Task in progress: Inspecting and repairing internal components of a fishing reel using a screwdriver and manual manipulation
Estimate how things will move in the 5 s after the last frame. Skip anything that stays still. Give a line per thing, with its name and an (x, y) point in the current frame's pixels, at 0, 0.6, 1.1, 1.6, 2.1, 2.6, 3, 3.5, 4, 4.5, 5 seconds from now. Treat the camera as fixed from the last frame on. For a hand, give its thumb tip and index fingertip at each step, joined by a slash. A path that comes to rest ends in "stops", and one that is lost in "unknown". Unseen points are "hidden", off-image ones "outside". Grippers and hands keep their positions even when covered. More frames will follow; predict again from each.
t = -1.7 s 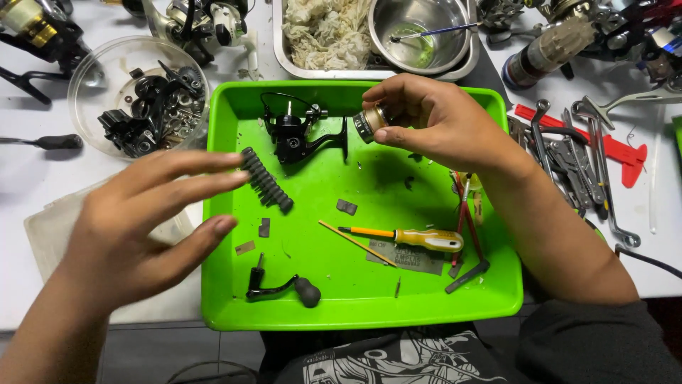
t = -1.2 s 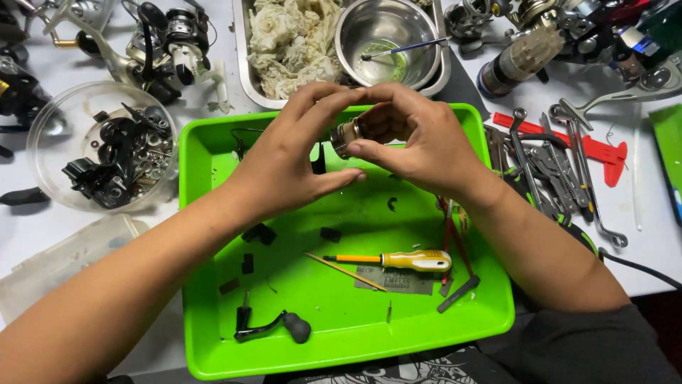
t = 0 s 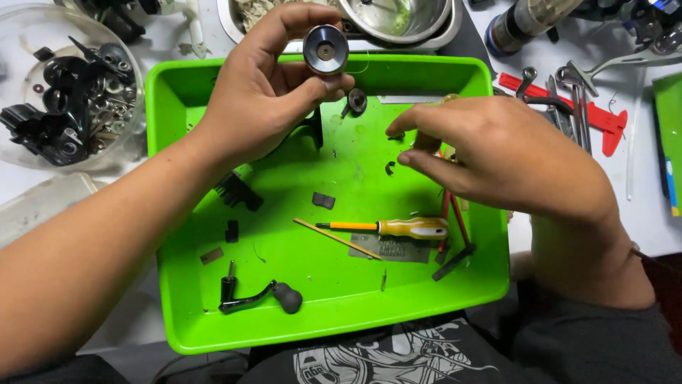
metal fishing reel spool: (325, 50) (331, 58) (327, 55) (328, 59) (327, 60) (322, 59) (345, 87) (354, 99) (357, 111) (355, 103) (353, 100)
clear-handled screwdriver: hidden (511, 181) (511, 181) (510, 190) (644, 96) outside outside outside (545, 16) (502, 58) (478, 95)
left hand: (339, 79)/(335, 20) (341, 86)/(350, 25) (337, 85)/(342, 24) (340, 89)/(344, 32) (340, 94)/(346, 35) (337, 92)/(338, 21) (358, 117)/(365, 66) (365, 129)/(375, 80) (370, 139)/(371, 95) (369, 129)/(372, 88) (368, 126)/(375, 80)
right hand: (410, 156)/(397, 124) (548, 95)/(544, 74) (574, 123)/(568, 118) (515, 159)/(513, 164) (678, 51)/(668, 68) outside outside outside (434, 70)/(469, 47) (414, 91)/(440, 74) (404, 105)/(427, 92)

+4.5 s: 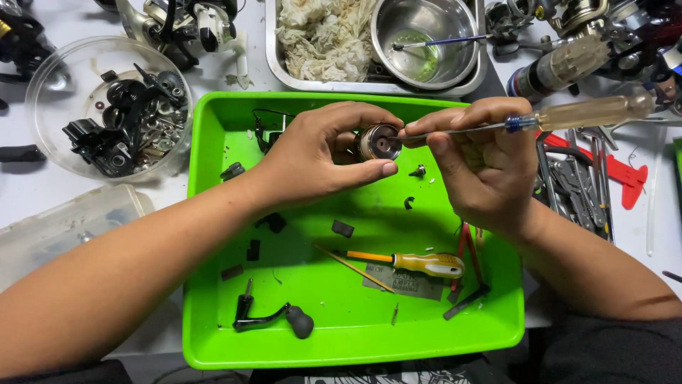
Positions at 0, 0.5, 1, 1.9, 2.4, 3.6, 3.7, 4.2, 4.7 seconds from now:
metal fishing reel spool: (382, 143) (380, 141) (375, 145) (376, 144) (374, 143) (359, 139) (355, 137) (338, 125) (343, 136)
clear-handled screwdriver: (522, 123) (499, 152) (487, 129) (498, 96) (498, 93) (499, 85) (502, 82) (418, 178) (368, 249)
left hand: (393, 168)/(398, 130) (392, 165)/(402, 124) (369, 148)/(395, 131) (373, 145)/(396, 119) (376, 145)/(396, 123) (385, 142)/(381, 144) (383, 141)/(378, 144) (369, 117)/(367, 121) (373, 126)/(373, 130)
right hand: (438, 138)/(464, 126) (428, 149)/(450, 141) (416, 145)/(439, 134) (424, 127)/(445, 115) (426, 125)/(447, 114) (433, 122)/(448, 108) (436, 118)/(452, 105) (444, 211)/(424, 198) (415, 260)/(427, 253)

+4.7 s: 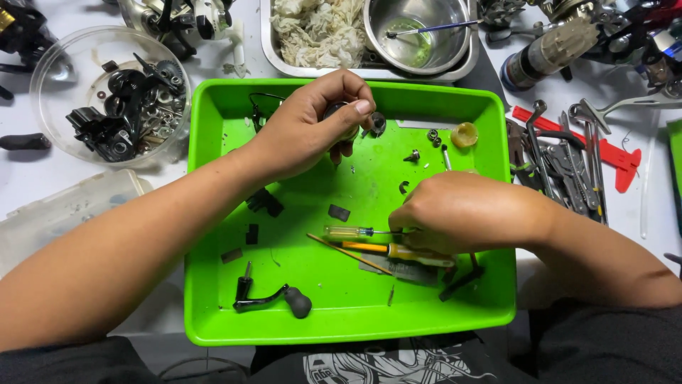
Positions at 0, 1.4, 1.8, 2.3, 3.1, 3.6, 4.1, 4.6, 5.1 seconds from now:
metal fishing reel spool: (337, 112) (345, 135) (372, 186) (351, 194) (327, 211) stops
left hand: (367, 105)/(367, 110) (380, 139)/(381, 148) (376, 220)/(400, 185) (358, 219)/(371, 194) (370, 209)/(347, 195) (380, 135)/(379, 131) (370, 126)/(367, 128) (351, 97)/(348, 105) (311, 51)/(316, 63)
right hand: (412, 240)/(423, 234) (394, 157)/(393, 147) (423, 109)/(438, 114) (412, 111)/(424, 114) (409, 116)/(420, 117) (393, 121)/(397, 123) (394, 130)/(399, 128) (420, 184)/(394, 169) (353, 225)/(339, 189)

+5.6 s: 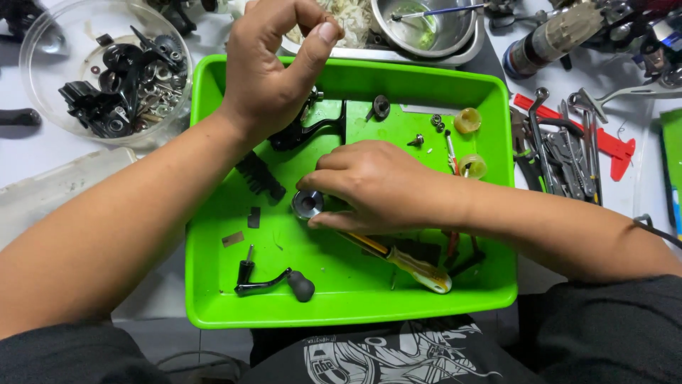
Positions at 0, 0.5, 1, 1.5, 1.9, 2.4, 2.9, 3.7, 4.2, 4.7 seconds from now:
small dark sandpaper piece: (342, 195) (337, 193) (367, 136) (377, 82) (375, 78) (376, 84) (381, 89) (377, 83) (386, 84) (383, 90)
left hand: (328, 24)/(324, 40) (332, 27)/(327, 46) (343, 42)/(331, 61) (367, 80)/(350, 94) (365, 79)/(349, 92) (371, 80)/(358, 98) (375, 87)/(368, 103) (369, 76)/(369, 98) (381, 89)/(380, 99) (373, 84)/(377, 107)
right hand: (312, 221)/(307, 181) (342, 195)/(330, 186) (374, 133)/(371, 132) (385, 78)/(377, 64) (383, 79)/(377, 73) (384, 92)/(377, 82) (386, 94)/(383, 93) (386, 84)/(379, 83) (391, 86)/(384, 83) (387, 96)/(382, 90)

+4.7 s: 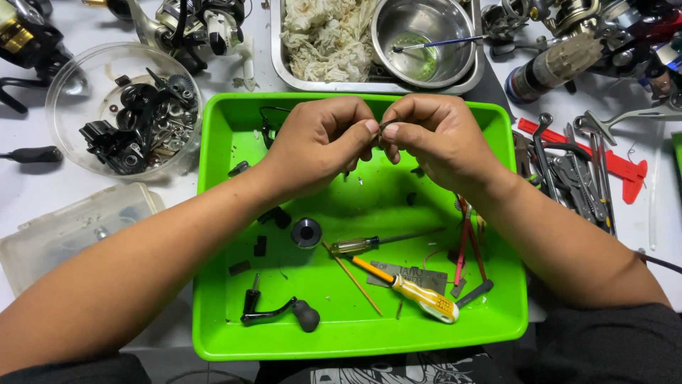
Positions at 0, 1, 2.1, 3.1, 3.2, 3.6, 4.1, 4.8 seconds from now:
small dark sandpaper piece: (383, 127) (385, 128) (377, 115) (385, 109) (383, 109) (381, 116) stops
left hand: (372, 124)/(377, 146) (375, 122)/(379, 142) (363, 114)/(358, 132) (369, 113)/(369, 100) (367, 113)/(370, 99) (372, 121)/(379, 110) (375, 125)/(378, 106) (378, 124)/(384, 110)
right hand: (387, 131)/(383, 126) (398, 127)/(387, 131) (387, 120)/(381, 109) (389, 116)/(393, 107) (388, 114)/(386, 105) (381, 114)/(382, 108) (384, 116)/(385, 111) (384, 117)/(387, 118)

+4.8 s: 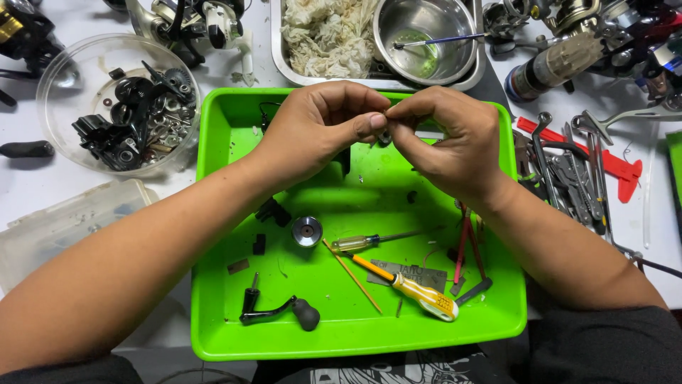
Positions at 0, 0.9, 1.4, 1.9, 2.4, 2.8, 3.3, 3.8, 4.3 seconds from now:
small dark sandpaper piece: (388, 118) (382, 102) (383, 108) (389, 113) (388, 122) (386, 128) (378, 112) (383, 112) (393, 131)
left hand: (384, 122)/(389, 108) (374, 109)/(381, 94) (378, 113)/(382, 97) (384, 124)/(387, 107) (387, 130)/(390, 117) (388, 132)/(389, 124) (377, 117)/(379, 96) (367, 110)/(376, 103) (343, 88)/(335, 115)
right hand: (390, 115)/(393, 116) (391, 108)/(388, 98) (391, 107)/(388, 98) (391, 115)/(393, 91) (382, 121)/(398, 102) (381, 125)/(397, 104) (377, 114)/(379, 108) (385, 119)/(389, 103) (395, 129)/(396, 124)

